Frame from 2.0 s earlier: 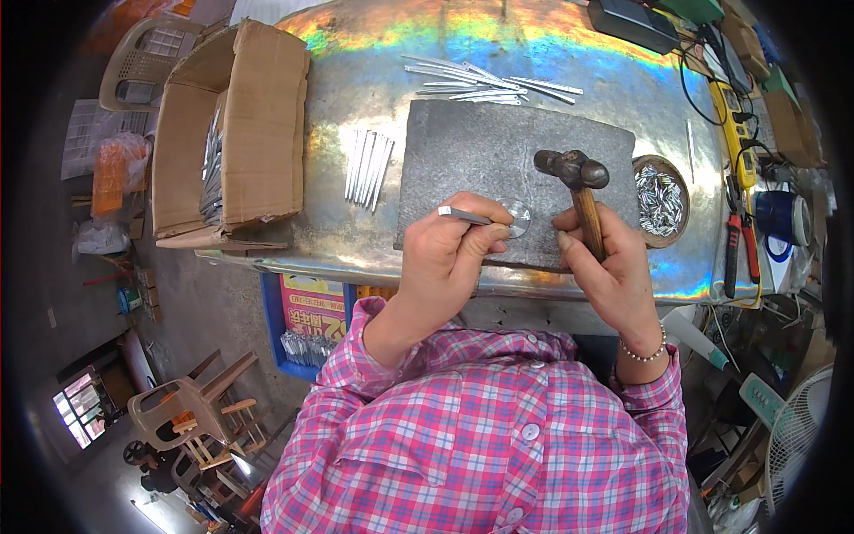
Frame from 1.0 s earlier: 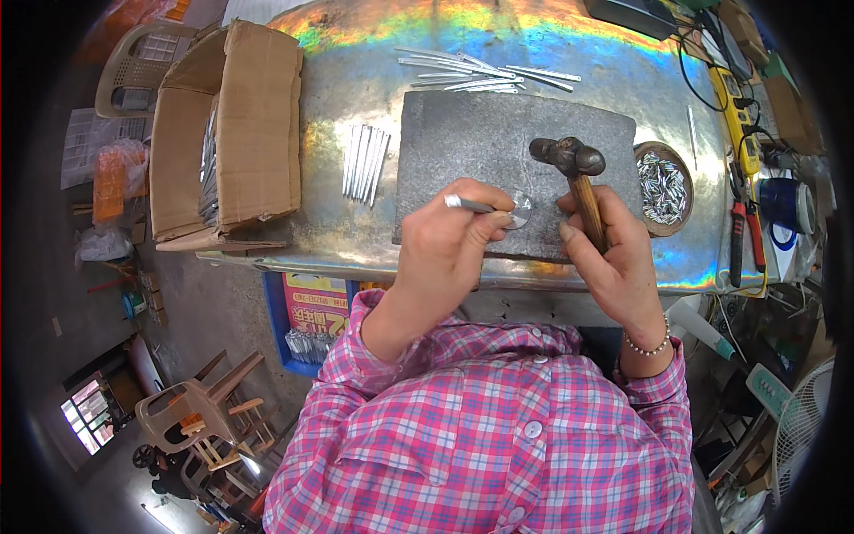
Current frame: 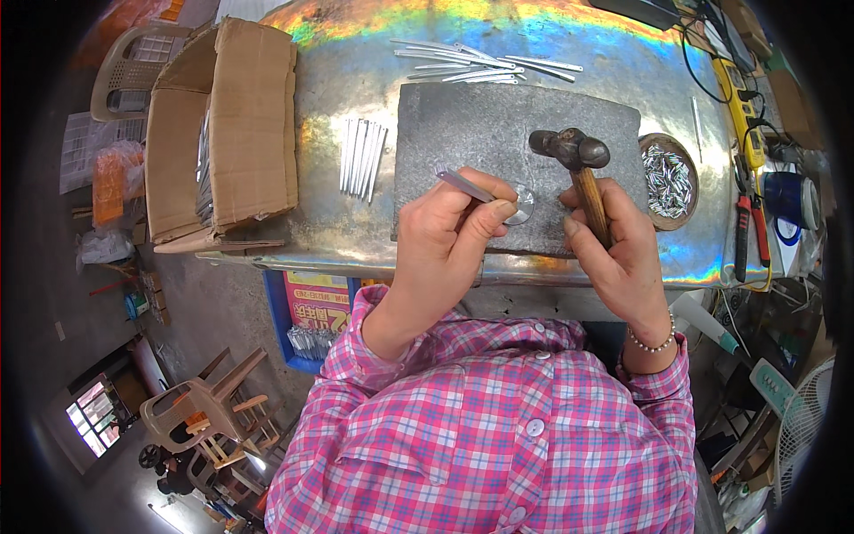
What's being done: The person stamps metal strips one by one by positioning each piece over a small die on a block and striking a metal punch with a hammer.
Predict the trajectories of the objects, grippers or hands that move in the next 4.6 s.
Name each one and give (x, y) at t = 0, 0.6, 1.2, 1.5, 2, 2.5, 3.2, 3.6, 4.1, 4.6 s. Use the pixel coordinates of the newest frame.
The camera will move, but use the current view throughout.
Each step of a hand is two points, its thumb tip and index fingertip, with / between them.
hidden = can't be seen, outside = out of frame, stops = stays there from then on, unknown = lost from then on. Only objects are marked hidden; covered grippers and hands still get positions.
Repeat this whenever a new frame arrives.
ball-peen hammer with wooden handle: (578, 166) (575, 165) (738, 362) (617, 267) (600, 170) (604, 169) (604, 174) (587, 183) (569, 193) (561, 197)
flat silver metal strip: (475, 191) (532, 245) (550, 231) (547, 222) (433, 190) (445, 182) (333, 152) hidden hidden hidden
flat silver metal strip: hidden hidden hidden hidden hidden hidden hidden hidden (565, 80) outside
left hand: (504, 204)/(507, 200) (504, 221)/(522, 211) (514, 225)/(528, 219) (514, 221)/(525, 213) (457, 202)/(479, 208) (475, 206)/(489, 212) (349, 178)/(335, 170) (386, 115)/(378, 98) (545, 72)/(550, 64) (531, 14)/(526, 1)
right hand: (572, 222)/(570, 202) (570, 220)/(572, 191) (660, 325)/(649, 273) (633, 334)/(634, 261) (591, 222)/(589, 189) (592, 219)/(588, 194) (593, 223)/(590, 196) (579, 230)/(581, 202) (563, 242)/(568, 209) (556, 245)/(560, 215)

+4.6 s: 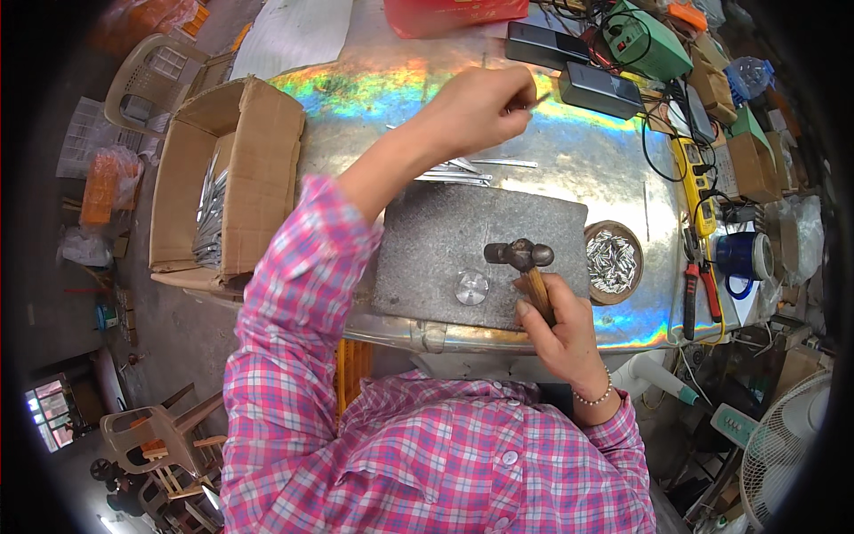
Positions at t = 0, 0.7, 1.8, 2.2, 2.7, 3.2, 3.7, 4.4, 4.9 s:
ball-peen hammer with wooden handle: (528, 270) (622, 229) (613, 258) (581, 281) (576, 289) (566, 295) (559, 265) (548, 254) (545, 256)
flat silver metal strip: (538, 101) (439, 257) (476, 298) (486, 305) (484, 303) (467, 306) (435, 285) (455, 278) (465, 297)
left hand: (521, 119)/(519, 107) (446, 270)/(448, 257) (494, 316)/(506, 314) (493, 313)/(511, 310) (488, 303)/(508, 303) (487, 310)/(497, 309) (446, 284)/(458, 283) (476, 283)/(481, 281) (478, 285)/(481, 284)
right hand: (523, 308)/(527, 283) (622, 258)/(632, 253) (582, 308)/(585, 294) (539, 331)/(541, 328) (530, 328)/(534, 321) (518, 330)/(527, 318) (540, 299)/(533, 288) (529, 290)/(533, 279) (529, 293)/(531, 281)

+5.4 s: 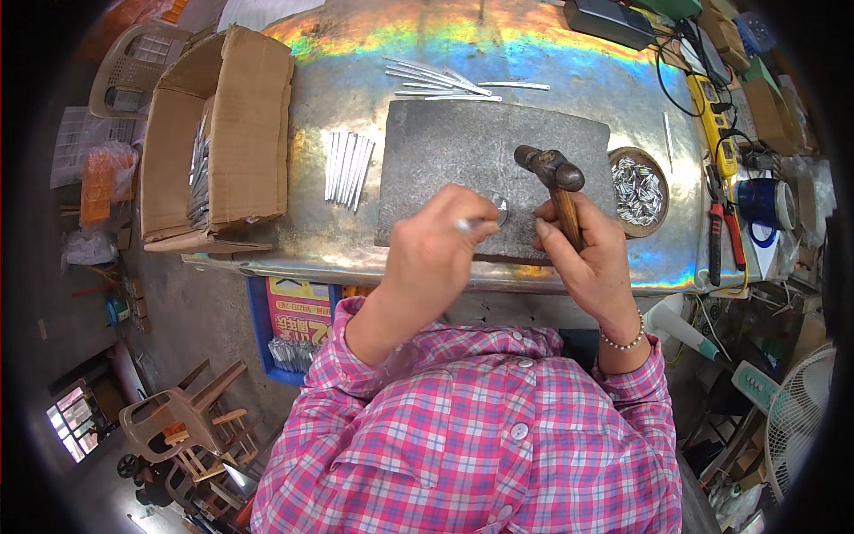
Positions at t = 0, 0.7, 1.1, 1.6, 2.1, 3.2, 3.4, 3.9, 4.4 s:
ball-peen hammer with wooden handle: (558, 186) (584, 272) (630, 248) (573, 190) (579, 190) (584, 191) (577, 195) (561, 202) (562, 202)
flat silver metal strip: (474, 223) (517, 233) (474, 200) (418, 195) (424, 194) (334, 165) (329, 159) hidden hidden
flat silver metal strip: (514, 84) (514, 84) (514, 84) (514, 84) (514, 84) (514, 84) (514, 84) (539, 87) (497, 2)
left hand: (488, 223)/(492, 221) (484, 229)/(501, 223) (491, 222)/(493, 212) (442, 201)/(457, 208) (450, 210)/(463, 216) (334, 188)/(321, 177) (340, 173)/(325, 160) (517, 85)/(527, 77) (479, 41)/(490, 27)
right hand: (542, 228)/(545, 214) (616, 339)/(611, 298) (607, 307)/(613, 245) (567, 234)/(564, 206) (569, 233)/(565, 210) (573, 234)/(570, 211) (567, 236)/(565, 211) (553, 242)/(554, 217) (558, 245)/(558, 222)

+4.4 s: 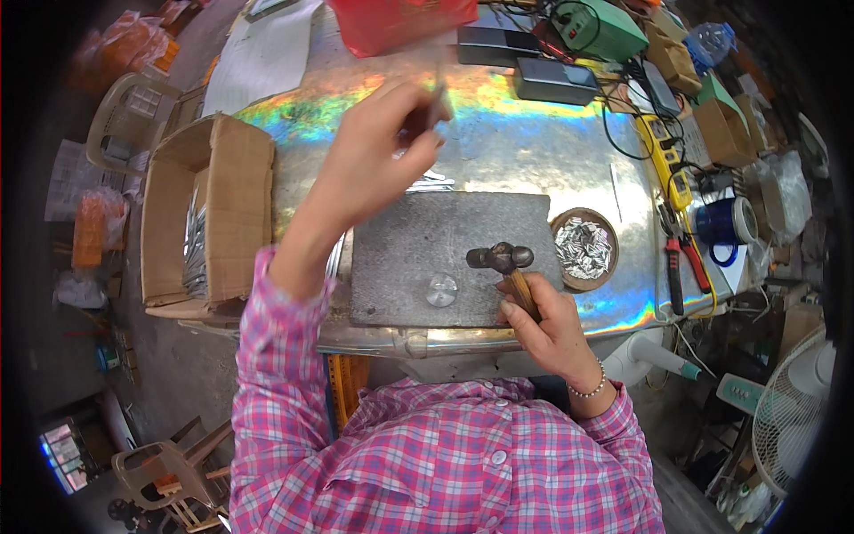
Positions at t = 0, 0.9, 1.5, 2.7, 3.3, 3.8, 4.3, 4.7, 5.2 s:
ball-peen hammer with wooden handle: (511, 271) (591, 224) (588, 217) (622, 214) (544, 269) (538, 281) (525, 301) (528, 252) (512, 255)
flat silver metal strip: (439, 96) (372, 288) (332, 283) (375, 296) (429, 303) (431, 315) (419, 324) (380, 295) (405, 297)
left hand: (426, 136)/(435, 121) (387, 295)/(388, 288) (346, 285)/(348, 274) (392, 309)/(395, 290) (438, 314)/(458, 306) (450, 330)/(460, 320) (451, 335)/(455, 322) (401, 299)/(407, 293) (434, 300)/(437, 295)
right hand: (510, 309)/(509, 289) (593, 253)/(605, 253) (592, 246)/(601, 245) (603, 242)/(601, 233) (513, 326)/(513, 303) (496, 335)/(497, 312) (486, 337)/(486, 326) (511, 285)/(506, 282) (498, 294)/(498, 284)

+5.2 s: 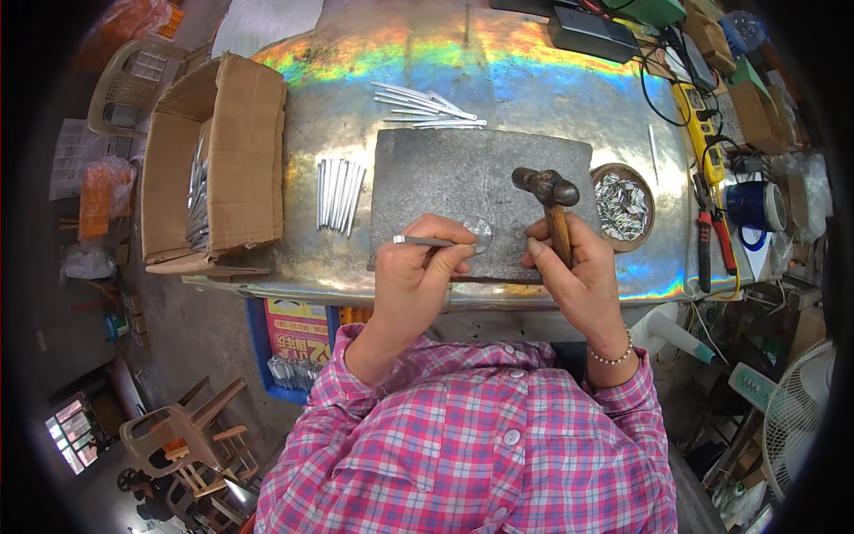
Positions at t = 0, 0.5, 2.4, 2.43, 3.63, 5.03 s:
ball-peen hammer with wooden handle: (551, 204) (549, 207) (567, 199) (565, 198) (562, 206) (621, 203)
flat silver metal strip: (432, 242) (428, 240) (401, 221) (399, 220) (321, 188) (313, 195)
left hand: (464, 247)/(468, 241) (459, 246)/(464, 241) (421, 231)/(438, 238) (420, 233)/(436, 239) (314, 209)/(301, 197) (391, 187)/(389, 177)
right hand: (535, 245)/(534, 235) (535, 247)/(531, 235) (556, 243)/(553, 218) (555, 242)/(552, 218) (551, 244)/(548, 225) (597, 236)/(595, 229)

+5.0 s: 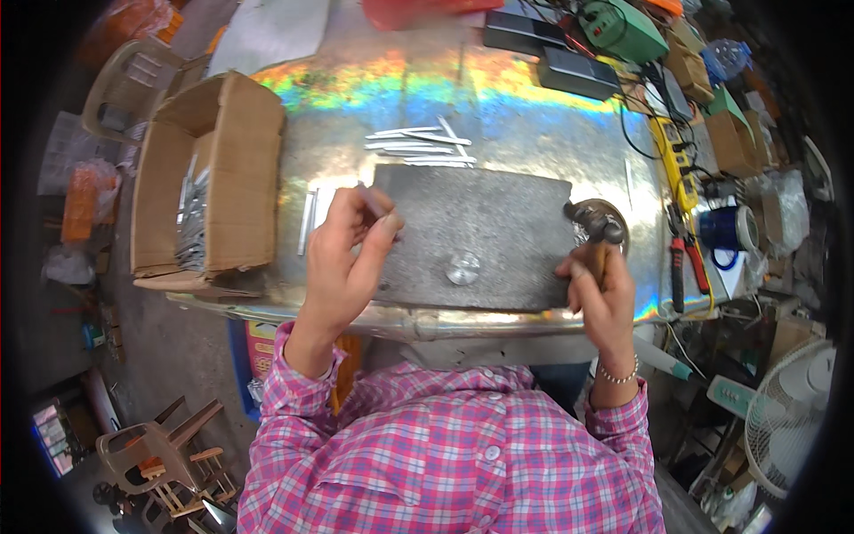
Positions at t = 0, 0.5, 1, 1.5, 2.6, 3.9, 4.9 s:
ball-peen hammer with wooden handle: (598, 235) (605, 223) (627, 209) (642, 207) (547, 288) (538, 256) (558, 292)
flat silver metal strip: (375, 206) (383, 247) (358, 255) (381, 278) (458, 303) (426, 273) (484, 290)
left hand: (387, 219)/(385, 209) (404, 260)/(396, 244) (376, 259)/(373, 246) (411, 288)/(411, 268) (469, 315)/(483, 315) (450, 274)/(457, 270) (456, 287)/(471, 279)
right hand: (576, 267)/(573, 259) (603, 250)/(616, 245) (613, 234)/(612, 240) (621, 227)/(618, 231) (515, 340)/(513, 323) (519, 298)/(515, 291) (557, 334)/(559, 285)

